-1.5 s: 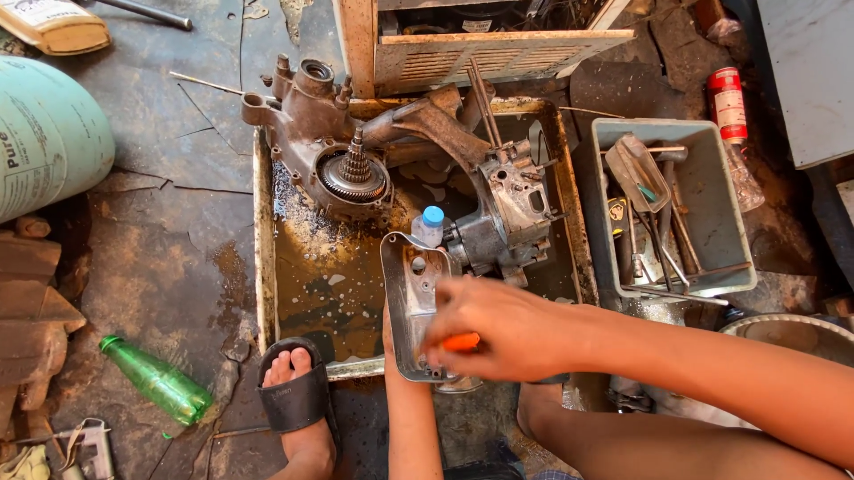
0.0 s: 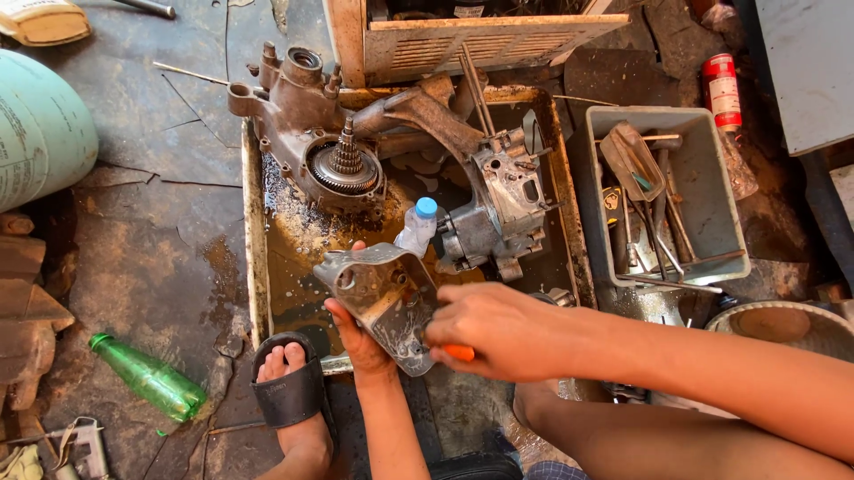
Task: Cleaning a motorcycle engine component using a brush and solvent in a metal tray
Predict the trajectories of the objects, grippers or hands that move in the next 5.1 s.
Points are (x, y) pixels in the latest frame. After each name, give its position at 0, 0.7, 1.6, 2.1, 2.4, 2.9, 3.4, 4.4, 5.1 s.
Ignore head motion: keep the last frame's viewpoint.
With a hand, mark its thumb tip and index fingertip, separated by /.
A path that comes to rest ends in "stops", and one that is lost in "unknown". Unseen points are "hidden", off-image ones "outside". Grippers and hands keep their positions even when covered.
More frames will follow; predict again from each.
grey metal engine cover: (384, 301) (403, 293) (387, 289) (392, 292) (409, 297) (417, 296) (411, 291) (381, 284) (390, 286)
orange-handled brush: (450, 349) (452, 355) (448, 328) (442, 306) (450, 290) (455, 288) (459, 296) (454, 322) (446, 280)
left hand: (322, 298)/(357, 245) (357, 270)/(398, 255) (332, 277)/(374, 252) (331, 275)/(375, 245) (350, 274)/(395, 245) (362, 273)/(406, 252) (358, 272)/(402, 253) (322, 280)/(352, 245) (333, 279)/(371, 253)
right hand: (437, 350)/(450, 355) (453, 351)/(458, 344) (434, 322)/(447, 316) (428, 307)/(438, 305) (434, 289)/(442, 288) (442, 286)/(448, 287) (447, 297)/(459, 302) (441, 315)/(449, 311) (441, 293)/(451, 291)

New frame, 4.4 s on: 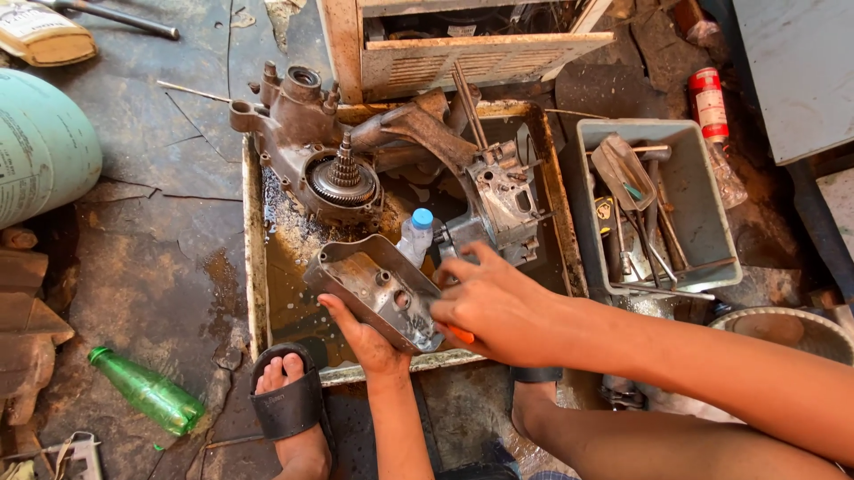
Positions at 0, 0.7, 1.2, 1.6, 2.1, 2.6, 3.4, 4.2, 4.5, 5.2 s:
grey metal engine cover: (379, 292) (388, 295) (415, 299) (421, 301) (416, 300) (419, 305) (433, 319) (438, 320) (443, 314) (437, 312)
orange-handled brush: (451, 328) (443, 286) (457, 269) (468, 282) (477, 284) (472, 303) (481, 318) (474, 286) (474, 290) (463, 270)
left hand: (321, 289)/(351, 255) (332, 287)/(369, 263) (375, 269)/(398, 268) (382, 257)/(415, 259) (383, 255)/(415, 257) (393, 247)/(396, 261) (401, 288)/(444, 283) (401, 275)/(442, 260) (407, 275)/(447, 260) (389, 272)/(440, 252)
right hand: (438, 321)/(446, 317) (437, 299)/(447, 297) (450, 284)/(457, 288) (456, 289)/(463, 295) (467, 288)/(471, 291) (489, 315)/(475, 306) (474, 326)/(475, 317) (467, 294)/(465, 281) (463, 298)/(469, 290) (450, 287)/(446, 270)

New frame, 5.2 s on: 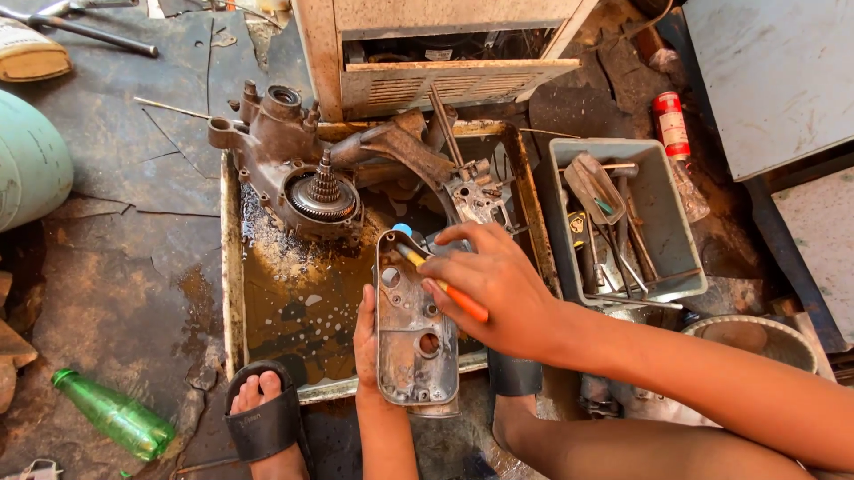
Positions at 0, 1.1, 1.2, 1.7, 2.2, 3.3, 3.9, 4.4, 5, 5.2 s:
grey metal engine cover: (416, 324) (420, 314) (423, 316) (414, 314) (419, 317) (417, 318) (402, 324) (392, 332) (400, 335) (404, 333)
orange-handled brush: (440, 281) (449, 309) (448, 306) (445, 310) (446, 274) (438, 287) (434, 285) (431, 309) (413, 303) (413, 311)
left hand: (369, 285)/(420, 265) (380, 278)/(419, 276) (382, 277)/(421, 277) (372, 273)/(410, 272) (389, 274)/(419, 276) (374, 282)/(409, 266) (367, 279)/(415, 269) (367, 275)/(417, 264) (379, 274)/(416, 264) (373, 269)/(409, 259)
right hand: (428, 299)/(424, 282) (442, 307)/(450, 302) (443, 306)/(450, 299) (436, 310)/(443, 302) (440, 288)/(443, 281) (431, 296)/(425, 282) (435, 304)/(421, 295) (417, 318)/(413, 305) (414, 313)/(406, 304) (411, 314)/(406, 303)

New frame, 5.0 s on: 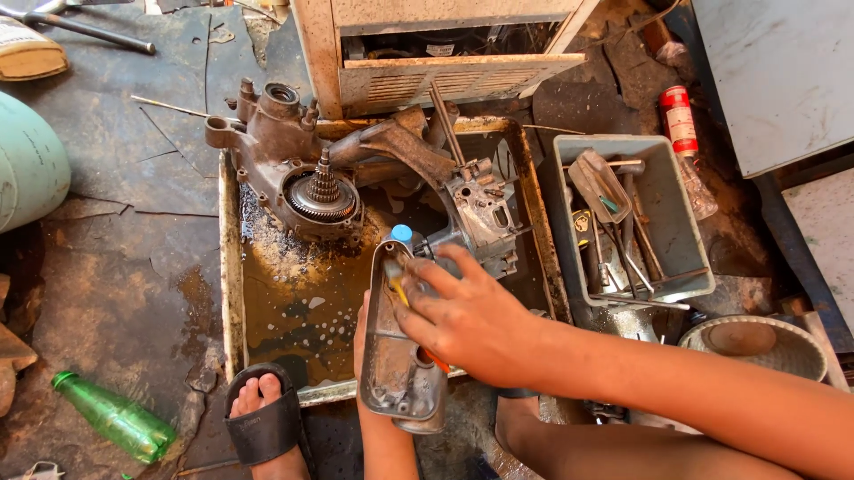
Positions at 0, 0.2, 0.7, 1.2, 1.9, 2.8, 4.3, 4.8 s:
grey metal engine cover: (400, 339) (405, 336) (390, 332) (387, 333) (391, 334) (399, 337) (403, 333) (357, 345)
orange-handled brush: (411, 312) (410, 321) (406, 346) (432, 361) (401, 325) (403, 371) (426, 370) (435, 350)
left hand: (379, 277)/(416, 266) (372, 272)/(409, 261) (362, 273)/(399, 261) (359, 284)/(396, 269) (362, 289)/(399, 273) (362, 294)/(399, 273) (366, 305)/(411, 269) (330, 358)/(341, 282)
right hand: (412, 323)/(404, 314) (408, 324)/(403, 313) (389, 358)/(397, 342) (406, 394)/(390, 357) (414, 370)/(421, 369) (408, 395)/(423, 383) (412, 391)/(444, 387) (418, 364)/(427, 373)

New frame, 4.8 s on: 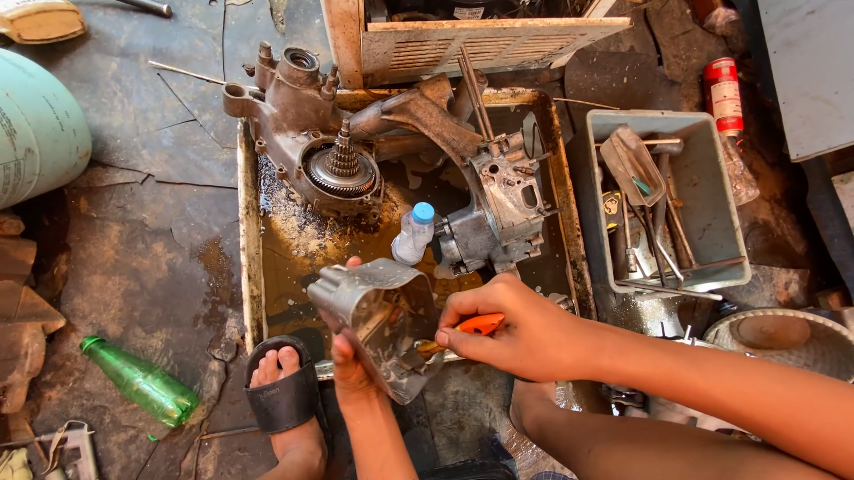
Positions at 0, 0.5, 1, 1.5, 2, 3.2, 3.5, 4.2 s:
grey metal engine cover: (378, 324) (369, 316) (362, 313) (376, 301) (391, 299) (399, 306) (409, 307) (423, 312)
orange-handled brush: (460, 333) (454, 339) (464, 340) (475, 362) (459, 311) (478, 355) (460, 363) (455, 368)
left hand: (351, 336)/(361, 259) (345, 326)/(329, 274) (323, 320)/(319, 276) (344, 312)/(330, 295) (371, 284)/(360, 279) (371, 278)/(385, 279) (383, 282)/(389, 273) (401, 285)/(404, 281)
right hand: (442, 346)/(451, 356) (443, 347)/(452, 357) (455, 344)/(463, 348) (452, 364)/(475, 362) (455, 336)/(462, 333) (457, 361)/(484, 356) (440, 366)/(471, 368) (438, 373)/(460, 368)

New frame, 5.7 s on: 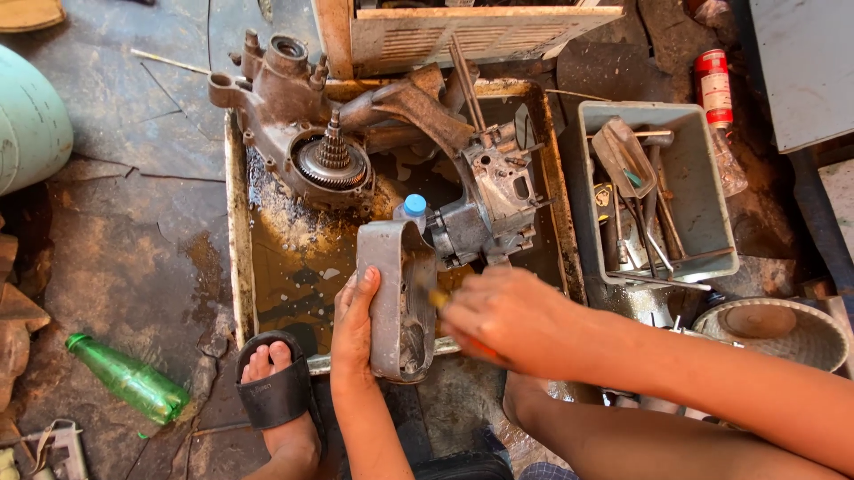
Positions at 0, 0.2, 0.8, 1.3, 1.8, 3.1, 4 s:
grey metal engine cover: (398, 300) (395, 298) (423, 315) (421, 312) (423, 314) (403, 290) (407, 302)
orange-handled brush: (456, 317) (463, 285) (465, 296) (471, 301) (475, 299) (454, 324) (449, 317)
left hand: (379, 268)/(382, 271) (379, 264)/(384, 267) (403, 272)/(424, 296) (398, 258)/(421, 284) (405, 256)/(422, 292) (357, 264)/(396, 263) (356, 273)/(397, 264)
right hand: (452, 331)/(458, 330) (459, 315)/(467, 312) (465, 315)/(469, 307) (463, 313)/(473, 313) (462, 305)/(474, 313) (442, 327)/(455, 330) (441, 322)/(438, 320)

